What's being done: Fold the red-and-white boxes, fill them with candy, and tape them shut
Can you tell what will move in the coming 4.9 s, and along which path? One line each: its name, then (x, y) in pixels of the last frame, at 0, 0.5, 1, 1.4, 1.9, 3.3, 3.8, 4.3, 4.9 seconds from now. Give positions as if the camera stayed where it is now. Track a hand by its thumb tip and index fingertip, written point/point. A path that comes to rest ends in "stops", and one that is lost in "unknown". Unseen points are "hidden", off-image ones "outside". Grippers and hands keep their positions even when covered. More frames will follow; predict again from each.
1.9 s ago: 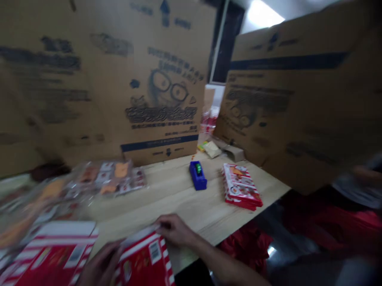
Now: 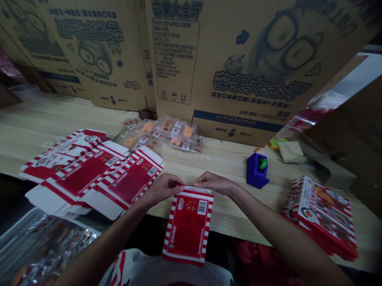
red-and-white striped box: (188, 225) (189, 224) (187, 224) (188, 226) (187, 229) (181, 235) (169, 208) (166, 201) (164, 221)
left hand: (184, 188)/(185, 188) (187, 189)/(186, 190) (183, 188)/(182, 187) (184, 187)/(181, 190) (182, 196)/(184, 197) (181, 200)/(181, 199) (174, 178)/(172, 173) (176, 177)/(174, 176) (189, 180)/(185, 183)
right hand: (194, 186)/(196, 193) (197, 184)/(194, 190) (201, 191)/(199, 188) (202, 190)/(206, 192) (204, 199)/(203, 195) (210, 204)/(206, 196) (262, 172)/(260, 175) (264, 183)/(261, 184) (213, 189)/(216, 193)

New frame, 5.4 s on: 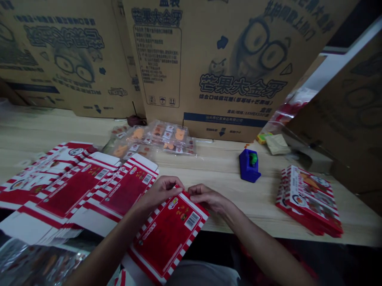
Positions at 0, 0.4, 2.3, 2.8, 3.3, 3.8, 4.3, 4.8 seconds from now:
red-and-white striped box: (168, 235) (189, 206) (196, 190) (196, 190) (200, 194) (154, 214) (156, 210) (155, 210)
red-and-white striped box: (124, 191) (124, 191) (144, 190) (87, 179) (83, 188) stops
stack of flat red-and-white boxes: (121, 195) (121, 195) (143, 192) (85, 187) (80, 193) stops
clear candy packet: (172, 137) (172, 137) (172, 137) (172, 137) (172, 137) (170, 136) (172, 139) (190, 144)
left hand: (183, 190)/(182, 193) (157, 182)/(154, 178) (147, 197)/(130, 173) (102, 175)/(76, 157) (193, 216)/(216, 189) (162, 221)/(166, 189) (158, 236)/(163, 189) (156, 235)/(162, 190)
right hand: (189, 204)/(187, 202) (194, 190)/(187, 187) unknown

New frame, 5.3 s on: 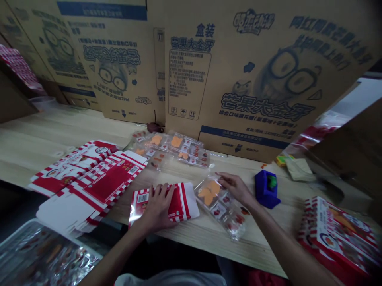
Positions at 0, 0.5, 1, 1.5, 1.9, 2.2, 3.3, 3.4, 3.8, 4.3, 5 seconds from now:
red-and-white striped box: (161, 204) (160, 210) (161, 214) (159, 219) (162, 203) (180, 236) (182, 259) (181, 260) (180, 258) (182, 259) (185, 259)
clear candy packet: (222, 205) (210, 206) (211, 206) (208, 209) hidden hidden hidden hidden hidden hidden hidden
left hand: (174, 221)/(175, 186) (179, 229)/(179, 192) (180, 232)/(182, 194) (174, 238)/(179, 198) (182, 214)/(168, 182) (174, 209)/(171, 189) (174, 214)/(172, 213) (173, 213)/(172, 215) (172, 212)/(173, 212) (173, 212)/(173, 216) (173, 211)/(176, 211)
right hand: (218, 181)/(213, 175) (195, 202)/(189, 193) (195, 207)/(187, 199) (233, 203)/(230, 196) (197, 210)/(205, 202) (198, 206)/(205, 197) (194, 215)/(197, 216) (195, 217)/(195, 217) (194, 212)/(194, 211) (196, 211)/(197, 217) (185, 213)/(194, 215)

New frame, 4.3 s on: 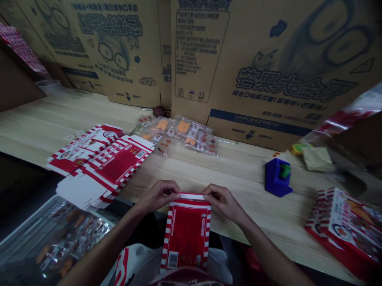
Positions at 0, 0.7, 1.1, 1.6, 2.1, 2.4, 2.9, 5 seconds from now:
red-and-white striped box: (187, 234) (188, 233) (187, 233) (188, 234) (187, 236) (186, 237) (186, 227) (196, 238)
left hand: (181, 195)/(180, 199) (181, 194)/(183, 194) (180, 198)/(182, 196) (179, 200)/(180, 197) (179, 199)/(180, 196) (177, 198)/(177, 201) (182, 200)/(180, 200) (195, 198)/(191, 202)
right hand: (203, 195)/(204, 201) (192, 197)/(201, 199) (195, 200)/(200, 200) (196, 198)/(204, 198) (194, 198)/(205, 198) (196, 197)/(199, 204) (195, 201)/(191, 200) (285, 194)/(282, 199)

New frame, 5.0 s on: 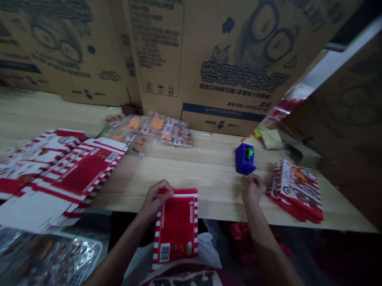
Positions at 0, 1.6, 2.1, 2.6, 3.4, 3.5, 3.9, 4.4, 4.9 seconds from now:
red-and-white striped box: (177, 226) (236, 192) hidden hidden (294, 181) stops
red-and-white striped box: (75, 176) (75, 176) (78, 172) (80, 172) (153, 184) (157, 187) (164, 202) (165, 213) (165, 214)
left hand: (173, 191)/(170, 195) (157, 188)/(160, 177) (101, 179)/(74, 159) (100, 182)/(77, 157) (150, 195)/(137, 171) (150, 195)/(145, 180) (149, 185)/(151, 175) (155, 183)/(157, 178) (155, 181)/(156, 177)
right hand: (248, 171)/(247, 175) (276, 200)/(272, 195) unknown

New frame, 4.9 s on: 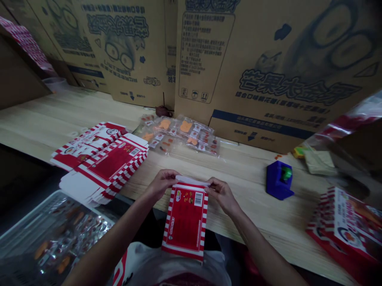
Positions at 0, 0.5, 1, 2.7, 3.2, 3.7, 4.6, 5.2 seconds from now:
red-and-white striped box: (186, 218) (186, 221) (187, 228) (186, 205) (183, 204) (178, 209) (171, 225) (175, 184)
left hand: (180, 183)/(180, 178) (182, 175)/(172, 185) (181, 190)/(182, 189) (180, 175)/(176, 168) (178, 177)/(177, 176) (184, 175)/(181, 174) (190, 191)/(192, 189) (155, 192)/(149, 178)
right hand: (204, 189)/(206, 188) (202, 185)/(204, 191) (202, 193)/(201, 194) (294, 188)/(294, 189) (289, 183)/(285, 185) unknown

